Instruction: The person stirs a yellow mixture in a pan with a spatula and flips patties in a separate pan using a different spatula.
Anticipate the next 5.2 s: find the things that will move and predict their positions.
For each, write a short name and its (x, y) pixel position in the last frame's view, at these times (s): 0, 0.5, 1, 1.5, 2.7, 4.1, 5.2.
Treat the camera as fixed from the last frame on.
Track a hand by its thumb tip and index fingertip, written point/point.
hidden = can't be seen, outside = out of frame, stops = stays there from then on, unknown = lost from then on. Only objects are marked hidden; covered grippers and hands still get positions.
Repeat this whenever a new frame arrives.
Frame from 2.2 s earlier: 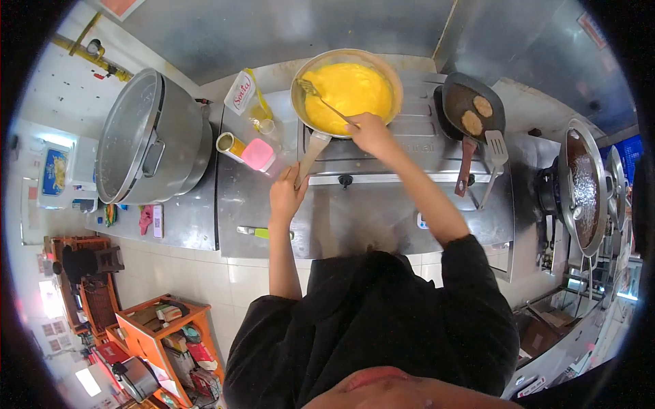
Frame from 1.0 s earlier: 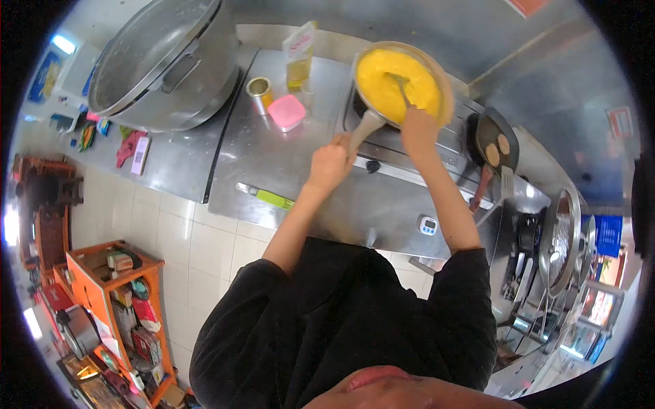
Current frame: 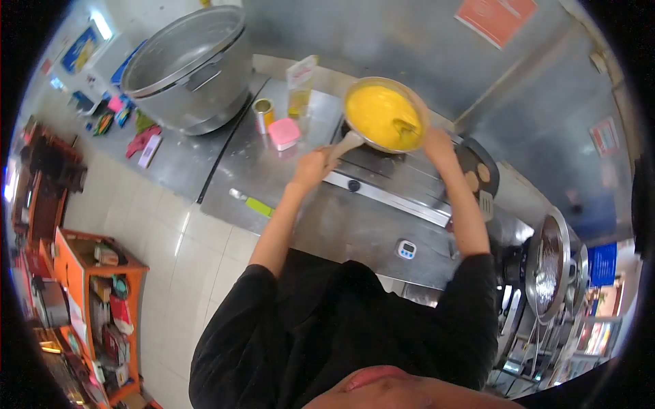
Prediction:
gray stirring spatula: (412, 129) (396, 143) (406, 141) (388, 137) (406, 144) (410, 150) (415, 153)
right hand: (427, 133)/(427, 134) (416, 155)/(415, 155) (421, 152)/(422, 154) (412, 147)/(411, 149) (428, 160)/(426, 161) (444, 159)/(436, 151) (449, 164)/(441, 157)

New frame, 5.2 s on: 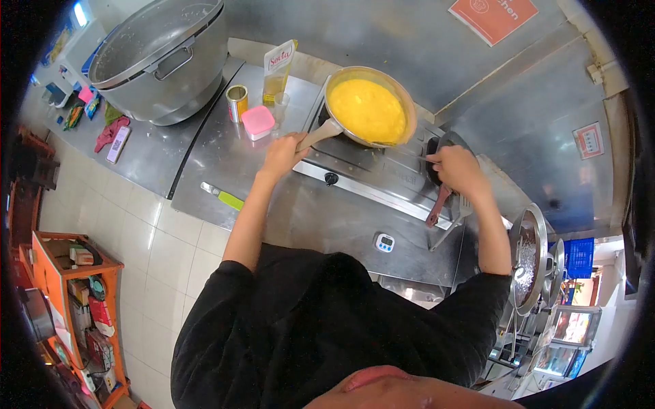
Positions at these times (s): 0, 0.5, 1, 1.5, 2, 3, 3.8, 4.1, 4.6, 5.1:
gray stirring spatula: (401, 150) (368, 109) (395, 146) (383, 111) (397, 145) (391, 140) (369, 107) (381, 133) (361, 124) (389, 131)
right hand: (437, 163)/(429, 155) (387, 124)/(386, 123) (435, 160)/(425, 150) (394, 128)/(394, 129) (442, 164)/(431, 151) (430, 152)/(419, 144) (386, 121)/(385, 123) (413, 145)/(407, 139) (372, 145)/(371, 147) (406, 146)/(403, 147)

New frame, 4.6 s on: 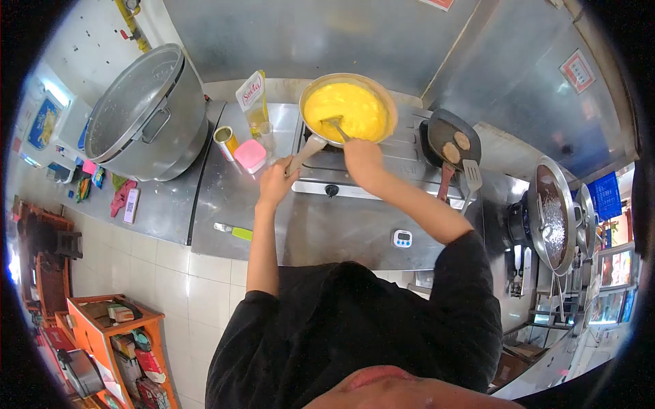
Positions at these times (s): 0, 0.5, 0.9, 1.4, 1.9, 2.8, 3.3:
gray stirring spatula: (340, 131) (369, 130) (378, 153) (366, 135) stops
gray slotted turner: (472, 186) (472, 186) (472, 186) (472, 186) (472, 186) (497, 168) (489, 160)
round beige frying pan with yellow mixture: (347, 110) (348, 111) (348, 112) (348, 113) (350, 113) (380, 113) (380, 113)
left hand: (297, 168)/(293, 154) (299, 170)/(293, 156) (301, 169)/(295, 156) (302, 169)/(295, 158) (301, 165)/(293, 152) (449, 196)/(442, 183) (446, 195)/(442, 188)
right hand: (352, 149)/(353, 151) (385, 140)/(384, 141) (400, 155)/(401, 157) (377, 155)/(384, 142) (461, 227)/(473, 225) (493, 177)/(492, 173) (485, 173)/(483, 171)

